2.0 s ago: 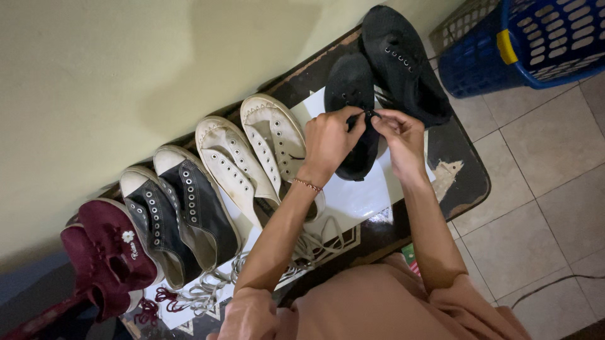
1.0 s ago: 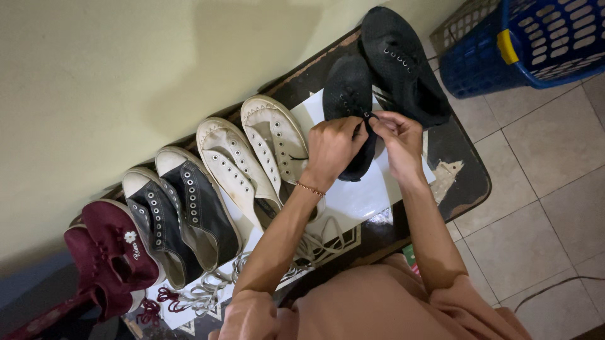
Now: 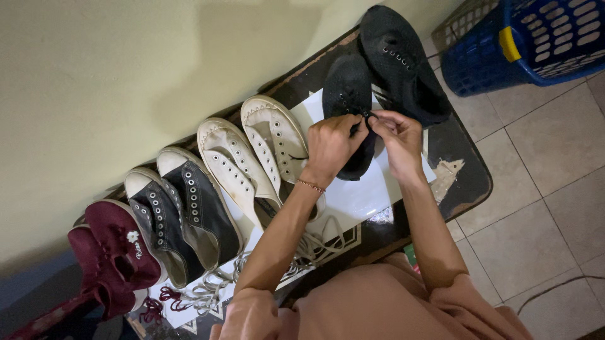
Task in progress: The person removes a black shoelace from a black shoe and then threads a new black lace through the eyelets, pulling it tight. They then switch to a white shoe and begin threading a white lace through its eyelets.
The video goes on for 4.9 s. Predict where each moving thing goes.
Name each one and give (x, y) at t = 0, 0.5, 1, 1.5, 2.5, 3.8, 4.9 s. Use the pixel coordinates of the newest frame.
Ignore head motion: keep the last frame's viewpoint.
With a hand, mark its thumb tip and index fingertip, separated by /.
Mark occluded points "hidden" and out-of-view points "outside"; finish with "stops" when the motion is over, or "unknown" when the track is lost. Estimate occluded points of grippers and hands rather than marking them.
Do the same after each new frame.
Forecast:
black shoelace: (360, 111) (360, 111) (363, 111) (375, 122) (350, 102) (349, 117) (346, 116)
left hand: (364, 122)/(358, 122) (365, 121)/(361, 117) (363, 121)/(361, 114) (345, 128)/(333, 95) (332, 111)/(332, 115) (339, 128)/(334, 124) (343, 128)/(336, 124)
right hand: (372, 122)/(370, 113) (371, 122)/(370, 110) (373, 119)/(368, 113) (417, 131)/(415, 128) (369, 116)/(367, 118) (369, 123)/(368, 113) (353, 128)/(351, 118)

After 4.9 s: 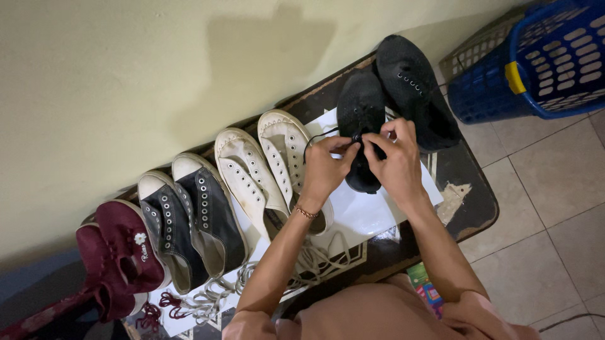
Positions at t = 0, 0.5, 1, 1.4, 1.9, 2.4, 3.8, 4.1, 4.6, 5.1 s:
black shoelace: (360, 133) (359, 133) (346, 134) (341, 142) (343, 140) (339, 132) (344, 122) (363, 127) (368, 128) (368, 130)
left hand: (356, 145)/(349, 140) (352, 141)/(351, 136) (327, 134)/(326, 135) (348, 148)/(346, 142) (336, 151)/(337, 159) (341, 164)/(334, 168) (337, 96)/(338, 79) (361, 136)/(361, 129) (370, 143)/(371, 133) (371, 148)/(369, 140)
right hand: (366, 144)/(365, 135) (367, 145)/(366, 136) (379, 137)/(383, 126) (373, 144)/(380, 141) (362, 151)/(370, 149) (365, 150)/(370, 146) (381, 143)/(382, 135) stops

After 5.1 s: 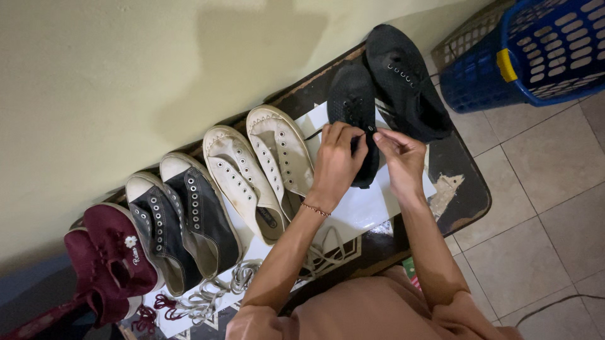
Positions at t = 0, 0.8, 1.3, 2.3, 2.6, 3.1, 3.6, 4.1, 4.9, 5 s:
black canvas shoe: (354, 120) (354, 117) (355, 118) (357, 123) (357, 126) (357, 127) (357, 133) stops
black shoelace: (359, 123) (362, 121) (370, 123) (381, 133) (380, 118) (358, 123) (360, 127) (368, 120) (371, 118) (371, 125)
left hand: (363, 141)/(361, 133) (367, 134)/(363, 129) (368, 133)/(366, 127) (352, 134)/(347, 120) (348, 129)/(341, 130) (341, 126)/(343, 133) (334, 135)/(329, 152) (358, 120)/(352, 106) (358, 142)/(362, 138) (354, 147)/(363, 135)
right hand: (375, 136)/(376, 128) (375, 135)/(376, 125) (378, 127)/(373, 123) (400, 147)/(399, 139) (387, 138)/(390, 123) (384, 130)/(379, 134) (398, 142)/(391, 151) (390, 125)/(400, 112) (385, 114)/(384, 105) (387, 120)/(383, 112)

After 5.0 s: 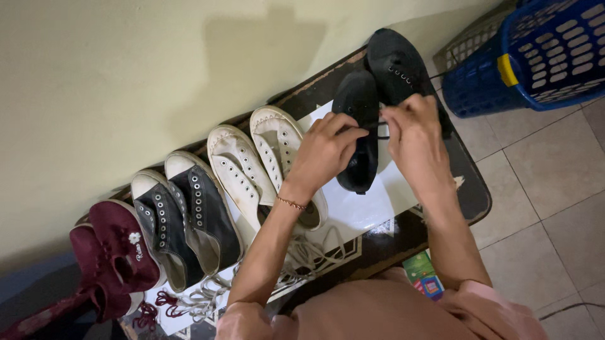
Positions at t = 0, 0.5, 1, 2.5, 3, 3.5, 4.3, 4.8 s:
black shoelace: (372, 123) (363, 136) (361, 129) (363, 136) (368, 125) (366, 127) stops
left hand: (355, 144)/(364, 133) (356, 145)/(351, 142) (354, 140)/(349, 137) (346, 139)/(352, 136) (360, 131)/(360, 125) stops
right hand: (387, 118)/(383, 111) (376, 138)/(371, 132) (376, 130)/(371, 121) (377, 145)/(375, 141) (373, 134)/(372, 124) (373, 135)/(372, 129) (367, 131)/(370, 123) (366, 140)/(367, 129)

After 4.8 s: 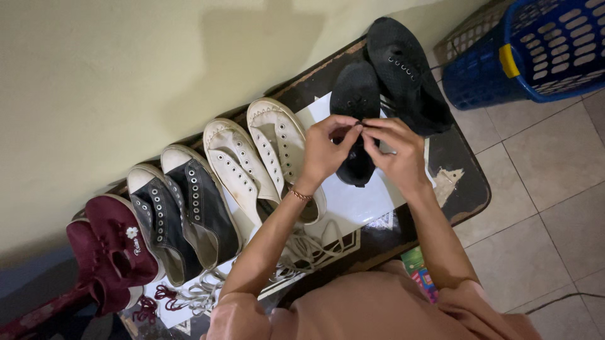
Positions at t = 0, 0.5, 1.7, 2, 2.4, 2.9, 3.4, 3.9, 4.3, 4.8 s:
black canvas shoe: (356, 117) (356, 117) (358, 121) (353, 118) (360, 105) (359, 103) (365, 90) stops
black shoelace: (361, 124) (363, 129) (365, 121) (354, 94) stops
white shoelace: (324, 242) (324, 242) (324, 242) (324, 242) (324, 242) (324, 242) (314, 247) (309, 245) (309, 246) (362, 206)
left hand: (359, 127)/(357, 122) (359, 137)/(358, 126) (356, 140)/(350, 135) (350, 146)/(326, 116) (366, 136)/(343, 119) (367, 145)/(349, 129) (296, 222)/(293, 214) (311, 250)/(297, 230) (291, 246)/(305, 217) (294, 236)/(302, 237)
right hand: (365, 136)/(366, 126) (365, 135)/(369, 125) (369, 107)/(376, 104) (368, 150)/(381, 132) (392, 130)/(395, 122) (388, 127)/(394, 121) (325, 251)/(324, 222) (336, 232)/(332, 221) (343, 230)/(337, 218) (401, 181)/(392, 182)

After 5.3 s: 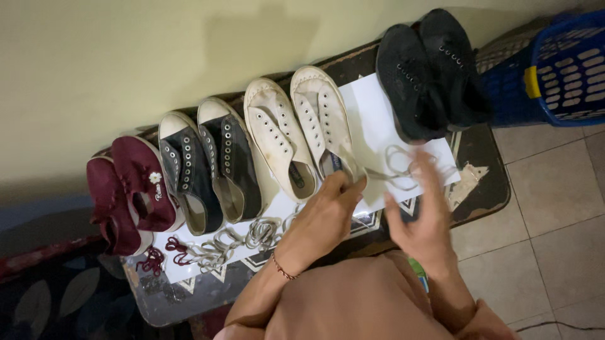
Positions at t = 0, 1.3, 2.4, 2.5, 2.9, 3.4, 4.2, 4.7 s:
white shoelace: (399, 169) (389, 151) (382, 153) (383, 152) (381, 152) (368, 124) (371, 146) (372, 147)
left hand: (350, 203)/(364, 181) (338, 113)/(319, 97) (323, 97)/(330, 83) (331, 96)/(327, 88) (327, 97)/(322, 96) (326, 110)/(304, 84) (306, 107)/(306, 105) (306, 108)/(306, 105)
right hand: (390, 192)/(419, 153) (351, 93)/(352, 90) (344, 89)/(343, 82) (343, 90)/(342, 83) (338, 90)/(337, 78) (345, 59)/(344, 61) (322, 97)/(321, 90) (322, 96)/(321, 89)

